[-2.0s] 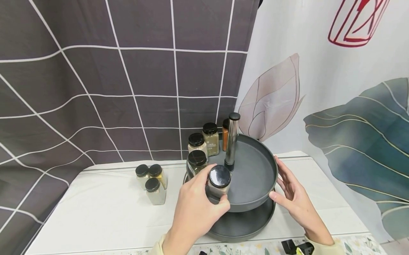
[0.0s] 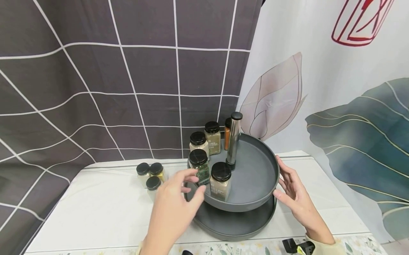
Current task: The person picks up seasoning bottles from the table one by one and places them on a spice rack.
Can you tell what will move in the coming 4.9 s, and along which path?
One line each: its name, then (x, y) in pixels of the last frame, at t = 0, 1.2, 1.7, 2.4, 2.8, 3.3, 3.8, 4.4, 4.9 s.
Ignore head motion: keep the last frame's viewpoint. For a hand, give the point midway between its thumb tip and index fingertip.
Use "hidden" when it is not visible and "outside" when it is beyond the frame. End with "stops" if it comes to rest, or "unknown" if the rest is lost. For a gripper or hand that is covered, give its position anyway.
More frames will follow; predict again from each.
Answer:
left hand: (203, 179) (143, 178) (143, 180) (152, 186) (156, 187) (159, 189) (158, 189) (156, 189) (152, 184)

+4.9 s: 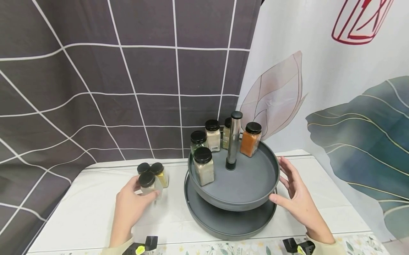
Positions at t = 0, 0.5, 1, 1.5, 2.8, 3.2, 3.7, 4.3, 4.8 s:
black-lidded jar of off-white seasoning: (150, 185) (149, 182) (156, 177) (174, 174) (211, 172) (214, 174) (215, 174) (215, 175) (211, 174)
left hand: (153, 184) (153, 181) (163, 178) (181, 176) (220, 176) (221, 177) (221, 178) (219, 178) (193, 173)
right hand: (279, 177) (283, 175) (283, 176) (284, 176) (283, 176) (284, 175) (284, 175) (286, 173) (288, 169)

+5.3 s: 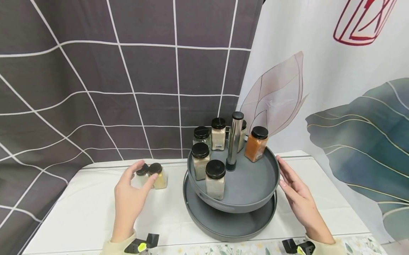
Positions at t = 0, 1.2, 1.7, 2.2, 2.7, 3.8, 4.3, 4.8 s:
left hand: (151, 169) (143, 173) (142, 174) (141, 177) (141, 178) (136, 169) (141, 168) (149, 169)
right hand: (284, 171) (283, 171) (285, 173) (284, 175) (283, 176) (280, 178) (278, 178) (277, 178)

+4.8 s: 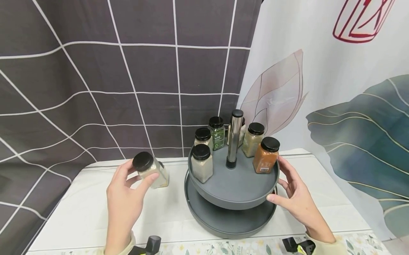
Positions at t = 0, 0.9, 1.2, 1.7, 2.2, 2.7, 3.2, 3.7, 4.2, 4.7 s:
black-lidded jar of white seasoning: (149, 169) (178, 170) (189, 168) (208, 167) (218, 170) (222, 173) (220, 173) (215, 173) stops
left hand: (151, 168) (181, 170) (193, 168) (212, 169) (224, 172) (227, 175) (226, 176) (217, 176) (185, 171) (165, 165)

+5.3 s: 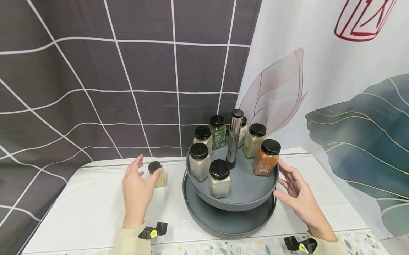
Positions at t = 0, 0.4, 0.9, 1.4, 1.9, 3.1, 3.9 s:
black-lidded jar of yellow seasoning: (157, 174) (157, 174) (155, 173) (156, 173) (155, 173) (152, 165) hidden
left hand: (152, 162) (153, 165) (156, 167) (158, 167) (158, 172) (154, 165) (158, 168)

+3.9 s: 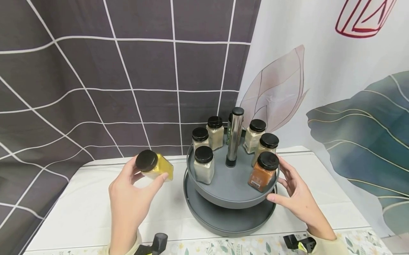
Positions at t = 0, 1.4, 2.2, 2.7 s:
black-lidded jar of yellow seasoning: (154, 165) (209, 174) (231, 175) (232, 173)
left hand: (158, 167) (216, 173) (238, 174) (239, 173)

